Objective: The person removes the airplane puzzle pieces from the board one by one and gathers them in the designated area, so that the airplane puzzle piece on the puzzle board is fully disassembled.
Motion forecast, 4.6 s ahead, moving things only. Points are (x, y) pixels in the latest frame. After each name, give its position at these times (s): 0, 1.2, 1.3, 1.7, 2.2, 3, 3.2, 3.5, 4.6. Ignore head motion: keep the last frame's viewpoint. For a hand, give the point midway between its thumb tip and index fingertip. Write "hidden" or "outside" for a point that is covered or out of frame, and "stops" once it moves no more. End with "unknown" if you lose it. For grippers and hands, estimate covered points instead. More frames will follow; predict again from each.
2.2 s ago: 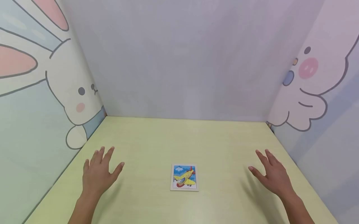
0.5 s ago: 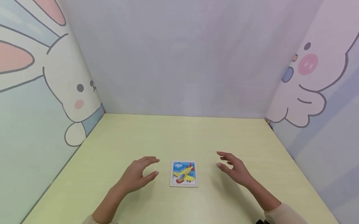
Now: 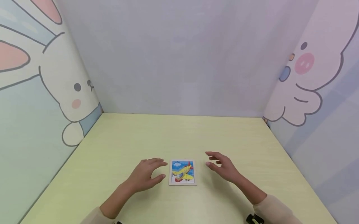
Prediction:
left hand: (165, 173) (179, 184) (179, 185) (179, 187) stops
right hand: (207, 160) (190, 159) (189, 159) (183, 160) (177, 165) (176, 167) (176, 167) (176, 166) (179, 160)

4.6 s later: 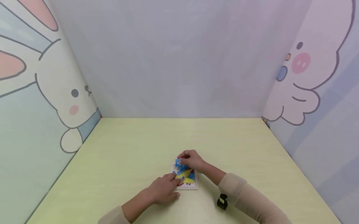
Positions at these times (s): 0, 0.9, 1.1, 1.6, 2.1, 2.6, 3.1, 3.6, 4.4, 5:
blue corner puzzle piece with cloud: (179, 162) (191, 154) (194, 152) (199, 150) stops
left hand: (180, 192) (186, 191) stops
right hand: (179, 163) (192, 153) (195, 151) (200, 148) (201, 147) (201, 147) (199, 149) (193, 157) (186, 165) (184, 171)

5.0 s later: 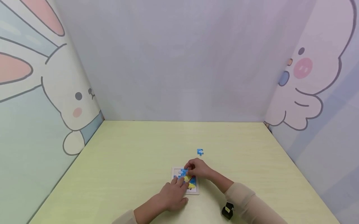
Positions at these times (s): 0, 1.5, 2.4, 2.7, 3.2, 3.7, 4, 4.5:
blue sky edge puzzle piece: (185, 172) (185, 171) (186, 171) (185, 170) (185, 166) (188, 165) (192, 166) (200, 162)
left hand: (188, 195) (188, 195) (188, 195) (188, 195) (188, 195) (189, 195) (193, 193) (196, 195)
right hand: (185, 174) (186, 173) (187, 173) (188, 172) (188, 169) (190, 168) (194, 168) (202, 162)

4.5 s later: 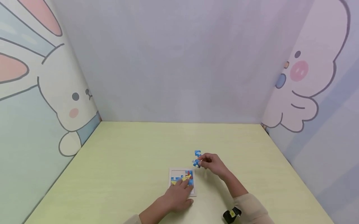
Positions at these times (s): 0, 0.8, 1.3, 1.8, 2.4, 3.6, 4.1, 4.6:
blue sky edge puzzle piece: (197, 163) (212, 155) stops
right hand: (199, 163) (213, 155) (213, 153) (212, 153) (212, 152) (200, 165) (191, 173) (189, 176)

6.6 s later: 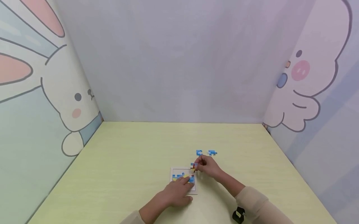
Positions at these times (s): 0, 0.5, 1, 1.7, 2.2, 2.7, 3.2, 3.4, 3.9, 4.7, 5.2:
puzzle piece with red airplane tail: (194, 167) (197, 167) (208, 163) (225, 155) (227, 152) (226, 152) stops
left hand: (194, 195) (194, 199) (184, 203) (183, 201) stops
right hand: (195, 167) (199, 167) (210, 164) (227, 155) (229, 151) (228, 152) (228, 152) (228, 151) (228, 152) (216, 155) (208, 157)

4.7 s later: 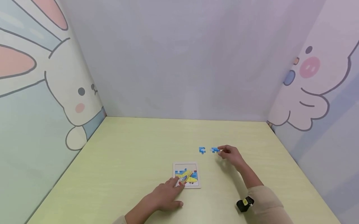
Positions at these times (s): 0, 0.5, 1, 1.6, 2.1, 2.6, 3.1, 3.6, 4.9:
right hand: (220, 153) (211, 155) (205, 156) (195, 160) (187, 166) (184, 168) (182, 171) (181, 175) (184, 170)

